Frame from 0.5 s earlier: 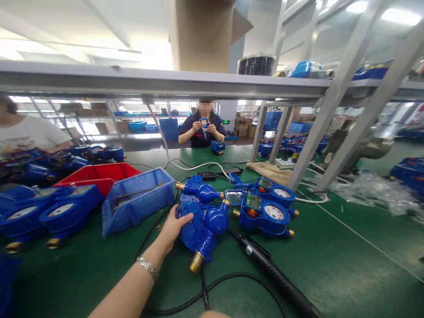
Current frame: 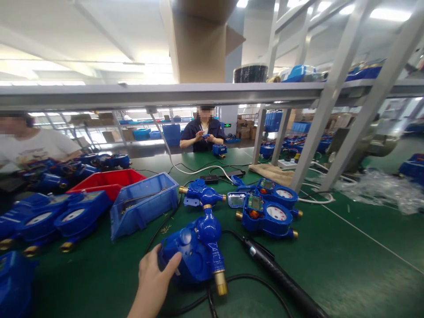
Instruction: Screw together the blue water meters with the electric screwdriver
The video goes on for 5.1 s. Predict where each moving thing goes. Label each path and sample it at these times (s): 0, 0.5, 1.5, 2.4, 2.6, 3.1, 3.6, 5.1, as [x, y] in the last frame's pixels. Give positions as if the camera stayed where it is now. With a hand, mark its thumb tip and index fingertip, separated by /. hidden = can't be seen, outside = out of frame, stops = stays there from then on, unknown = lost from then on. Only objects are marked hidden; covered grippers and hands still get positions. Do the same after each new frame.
blue water meter: [193, 252] [192, 251] [147, 317] outside outside outside outside [138, 292]
left hand: [176, 248]/[160, 242] [196, 231]/[195, 223] [121, 313]/[151, 279] outside/[125, 317] outside/[127, 315] outside/[129, 316] outside [75, 294]/[120, 258]

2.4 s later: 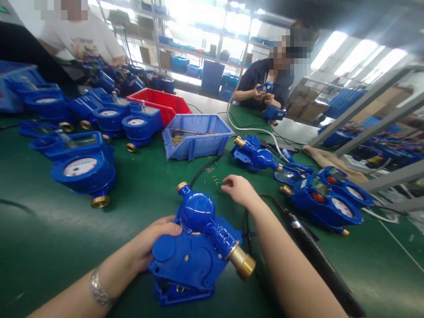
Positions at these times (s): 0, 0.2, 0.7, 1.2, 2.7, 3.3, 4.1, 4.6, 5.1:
blue water meter: [195, 247] [191, 244] [192, 242] [193, 242] [214, 216] [214, 217] [211, 231] stops
left hand: [186, 230]/[192, 222] [183, 227]/[192, 221] [182, 227]/[191, 222] [183, 227]/[192, 227] [180, 196]/[195, 181] [214, 219]/[200, 179] [213, 231]/[208, 199] stops
right hand: [221, 185]/[223, 183] [214, 182]/[217, 180] [211, 185]/[214, 182] [214, 295]/[221, 235] [229, 203]/[223, 194] [217, 219]/[230, 174] [213, 228]/[214, 190] [218, 227]/[213, 194] [220, 232]/[213, 194]

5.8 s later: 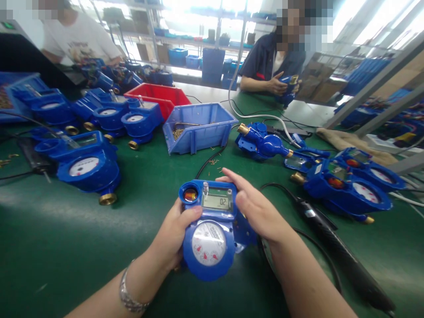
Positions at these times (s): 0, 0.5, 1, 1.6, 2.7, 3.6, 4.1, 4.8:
blue water meter: [211, 226] [213, 229] [213, 231] [217, 239] [206, 235] [202, 226] [198, 225] [195, 222]
small brass screws: hidden hidden hidden hidden [220, 177] [212, 208] [206, 234] hidden
left hand: [207, 207]/[201, 191] [209, 209]/[205, 194] [211, 213]/[205, 192] [199, 258]/[196, 191] [192, 235]/[209, 229] [184, 225]/[202, 222] stops
right hand: [226, 193]/[216, 172] [227, 179]/[218, 191] [226, 183]/[219, 194] [235, 269]/[227, 212] [233, 279]/[231, 254] [216, 176]/[221, 178] [208, 230]/[202, 239] [183, 258]/[177, 269]

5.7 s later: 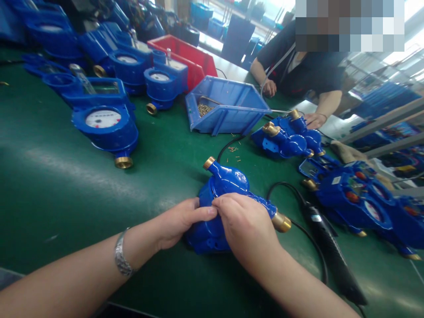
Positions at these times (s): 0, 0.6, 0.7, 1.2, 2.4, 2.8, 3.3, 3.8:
blue water meter: [222, 208] [227, 211] [228, 211] [228, 212] [211, 193] [211, 193] [210, 193] [207, 196]
blue water meter: [282, 141] [282, 141] [282, 141] [282, 141] [271, 159] [269, 158] [270, 162] [270, 173]
left hand: [220, 211]/[226, 206] [220, 211]/[228, 206] [220, 211]/[228, 206] [222, 210]/[229, 207] [202, 185]/[210, 194] [203, 185]/[212, 191] [203, 184]/[210, 192] [200, 185]/[206, 192]
right hand: [220, 204]/[211, 209] [257, 191]/[247, 182] [263, 198]/[262, 178] [260, 211]/[253, 195] [251, 177]/[256, 170] [267, 169]/[275, 131] [262, 164]/[266, 126] [267, 159]/[288, 134]

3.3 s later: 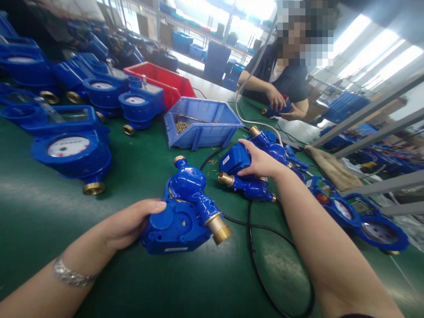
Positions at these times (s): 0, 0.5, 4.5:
blue water meter: [180, 212] [179, 215] [199, 218]
blue water meter: [245, 171] [247, 182] [247, 180]
left hand: [172, 204]/[183, 210] [170, 205]/[179, 211] [176, 213]/[188, 215]
right hand: [238, 174]/[238, 139] [241, 169]/[258, 144] [256, 206]/[244, 192]

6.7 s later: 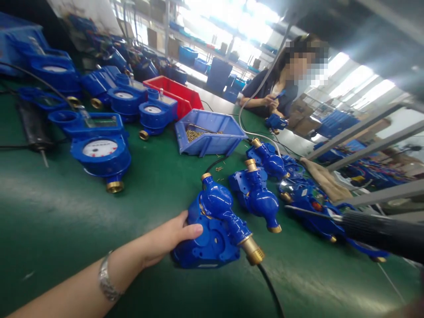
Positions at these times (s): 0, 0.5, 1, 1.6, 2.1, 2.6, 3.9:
blue water meter: [212, 228] [207, 229] [205, 229] [203, 225] [210, 225] [205, 223] [209, 229]
black electric screwdriver: hidden [266, 162] [232, 171] [217, 174] [223, 195] [231, 224] [360, 253]

